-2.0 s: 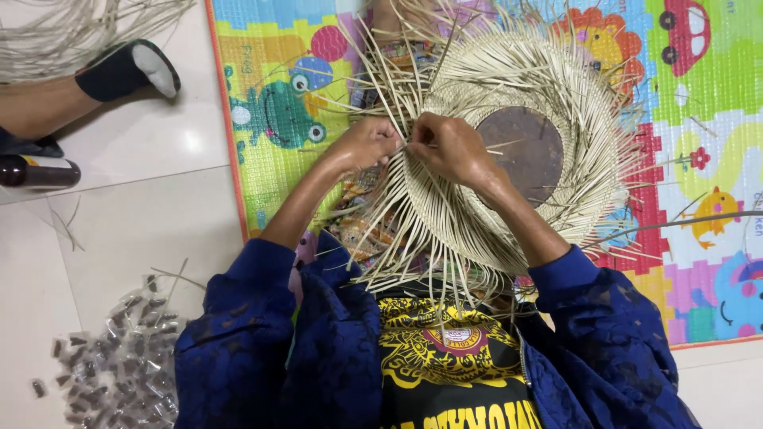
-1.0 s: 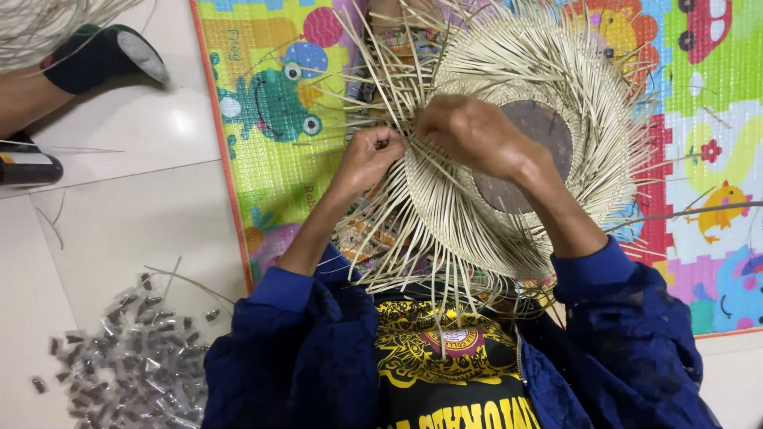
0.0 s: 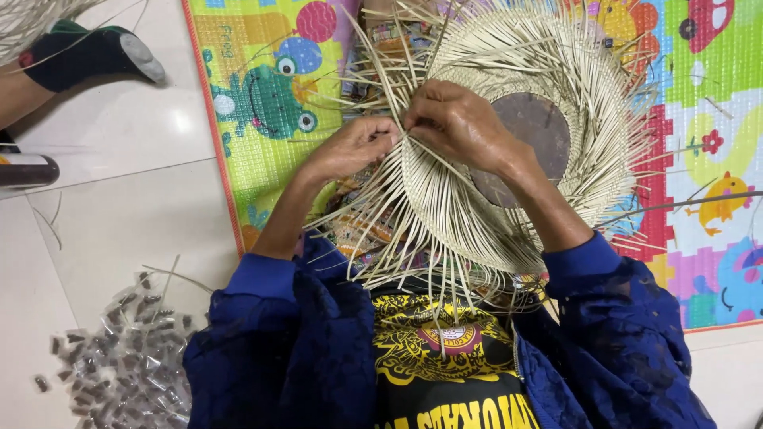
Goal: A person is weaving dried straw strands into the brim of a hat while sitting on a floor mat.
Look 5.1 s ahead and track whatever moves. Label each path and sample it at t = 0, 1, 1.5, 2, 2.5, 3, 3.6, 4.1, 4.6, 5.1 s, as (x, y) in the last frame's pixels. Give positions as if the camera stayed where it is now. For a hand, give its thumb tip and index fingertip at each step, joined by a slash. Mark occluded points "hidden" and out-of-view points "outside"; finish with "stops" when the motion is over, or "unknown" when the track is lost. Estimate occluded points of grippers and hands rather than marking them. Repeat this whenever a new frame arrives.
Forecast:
left hand: (397, 141)/(393, 149) (397, 140)/(398, 145) (399, 138)/(400, 142) (401, 142)/(393, 145) (402, 139)/(396, 126) (401, 129)/(395, 142) (403, 129)/(402, 129) (407, 125)/(410, 132) (407, 129)/(403, 132) (408, 133)/(398, 125)
right hand: (415, 131)/(415, 130) (406, 134)/(408, 120) (420, 134)/(409, 125) (400, 116)/(401, 117) (409, 127)/(411, 120) (404, 114)/(404, 119) (414, 122)/(413, 115) (441, 161)/(434, 152) (414, 126)/(405, 108) (418, 130)/(403, 119)

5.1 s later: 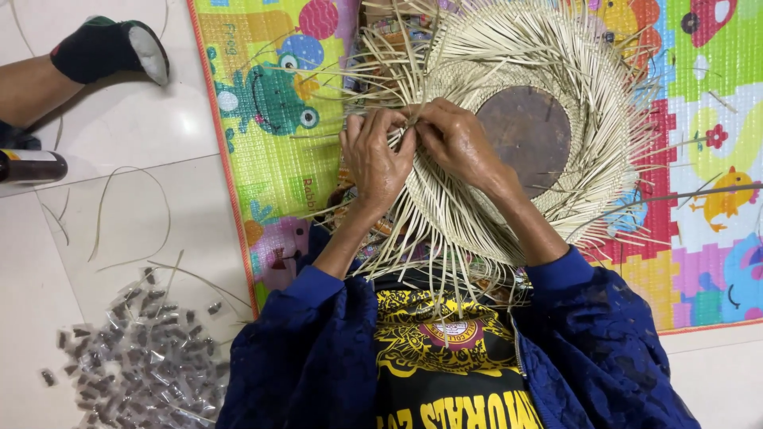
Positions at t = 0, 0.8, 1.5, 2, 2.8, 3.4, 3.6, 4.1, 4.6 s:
left hand: (412, 130)/(402, 122) (391, 130)/(401, 135) (398, 133)/(400, 131) (403, 133)/(409, 134) (407, 136)/(406, 141) (406, 133)/(407, 137) (404, 138)/(406, 140) (401, 132)/(408, 134) (406, 136)/(402, 140)
right hand: (422, 128)/(407, 116) (363, 200)/(358, 186) (412, 140)/(427, 140) (427, 122)/(431, 117) (415, 119)/(409, 113) (430, 134)/(420, 119) (414, 119)/(411, 108) (424, 120)/(422, 112) (421, 137)/(418, 133)

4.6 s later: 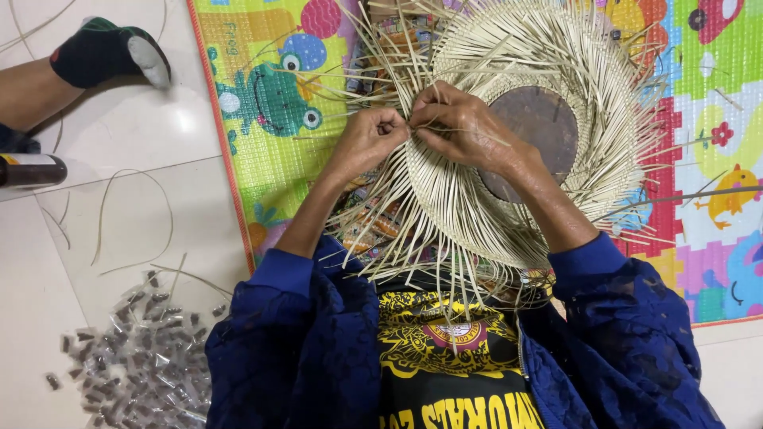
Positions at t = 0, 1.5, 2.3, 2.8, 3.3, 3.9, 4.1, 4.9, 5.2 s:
left hand: (405, 135)/(402, 139) (406, 130)/(405, 123) (404, 122)/(405, 129) (405, 116)/(400, 130) (410, 113)/(408, 127) (412, 113)/(400, 95) (412, 112)/(397, 94) (410, 134)/(411, 133) (405, 129)/(398, 131)
right hand: (421, 135)/(417, 132) (416, 120)/(409, 100) (416, 116)/(413, 115) (419, 129)/(429, 131) (419, 128)/(413, 114) (420, 119)/(416, 109) (414, 124)/(411, 123) (368, 185)/(361, 179) (406, 147)/(417, 137)

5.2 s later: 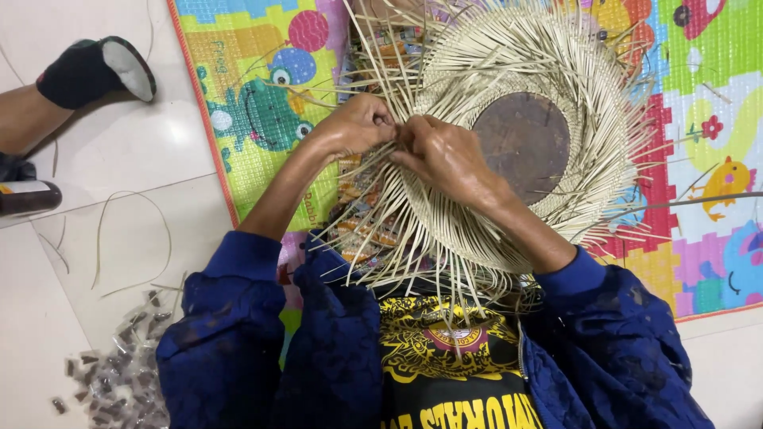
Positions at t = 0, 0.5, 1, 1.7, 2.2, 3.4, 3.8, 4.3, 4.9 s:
left hand: (397, 134)/(390, 136) (392, 134)/(394, 135) (398, 135)/(396, 142) (394, 136)/(398, 134) (398, 131)/(398, 137) (401, 128)/(402, 132) (402, 127)/(398, 130) (405, 116)/(397, 116) (402, 116)/(400, 116)
right hand: (398, 152)/(408, 142) (413, 134)/(419, 134) (449, 90)/(446, 98) (411, 132)/(409, 121) (411, 133)/(411, 133) (418, 135)/(416, 130) (404, 101)/(403, 98) (418, 151)/(424, 147) (414, 128)/(418, 120)

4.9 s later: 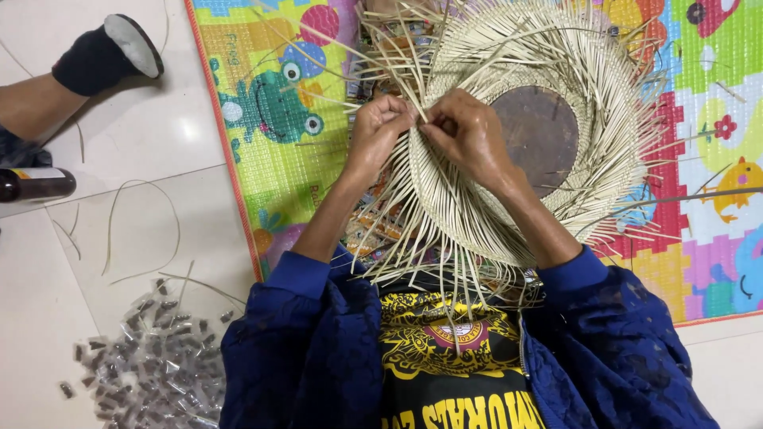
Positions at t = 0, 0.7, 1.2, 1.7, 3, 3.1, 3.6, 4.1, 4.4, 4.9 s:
left hand: (414, 114)/(412, 114) (416, 118)/(413, 127) (419, 117)/(410, 113) (420, 114)/(404, 105) (402, 130)/(408, 130) (401, 130)/(408, 130) (408, 136)/(400, 144) (410, 136)/(406, 141) (409, 126)/(413, 130) (413, 127)/(411, 130)
right hand: (426, 127)/(430, 119) (448, 127)/(448, 130) (424, 121)/(419, 103) (421, 135)/(422, 127) (422, 135)/(432, 136) (423, 133)/(432, 132) (444, 107)/(445, 105) (422, 126)/(420, 116) (426, 137)/(426, 137) (413, 98)/(418, 98)

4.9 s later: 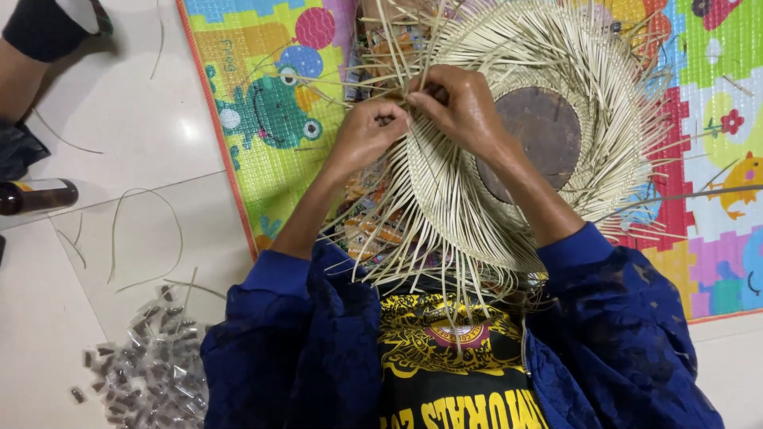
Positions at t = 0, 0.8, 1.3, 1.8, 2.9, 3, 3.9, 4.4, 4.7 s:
left hand: (410, 125)/(408, 128) (410, 120)/(405, 130) (414, 121)/(414, 122) (415, 118)/(413, 113) (423, 112)/(405, 102) (413, 117)/(399, 102) (416, 126)/(407, 93) (414, 117)/(395, 88) (421, 114)/(391, 99)
right hand: (410, 96)/(414, 96) (421, 111)/(419, 110) (431, 92)/(435, 91) (421, 114)/(419, 105) (466, 100)/(448, 114) (440, 111)/(432, 105) (437, 119)/(429, 106) (437, 128)/(437, 122) (441, 162)/(447, 154)

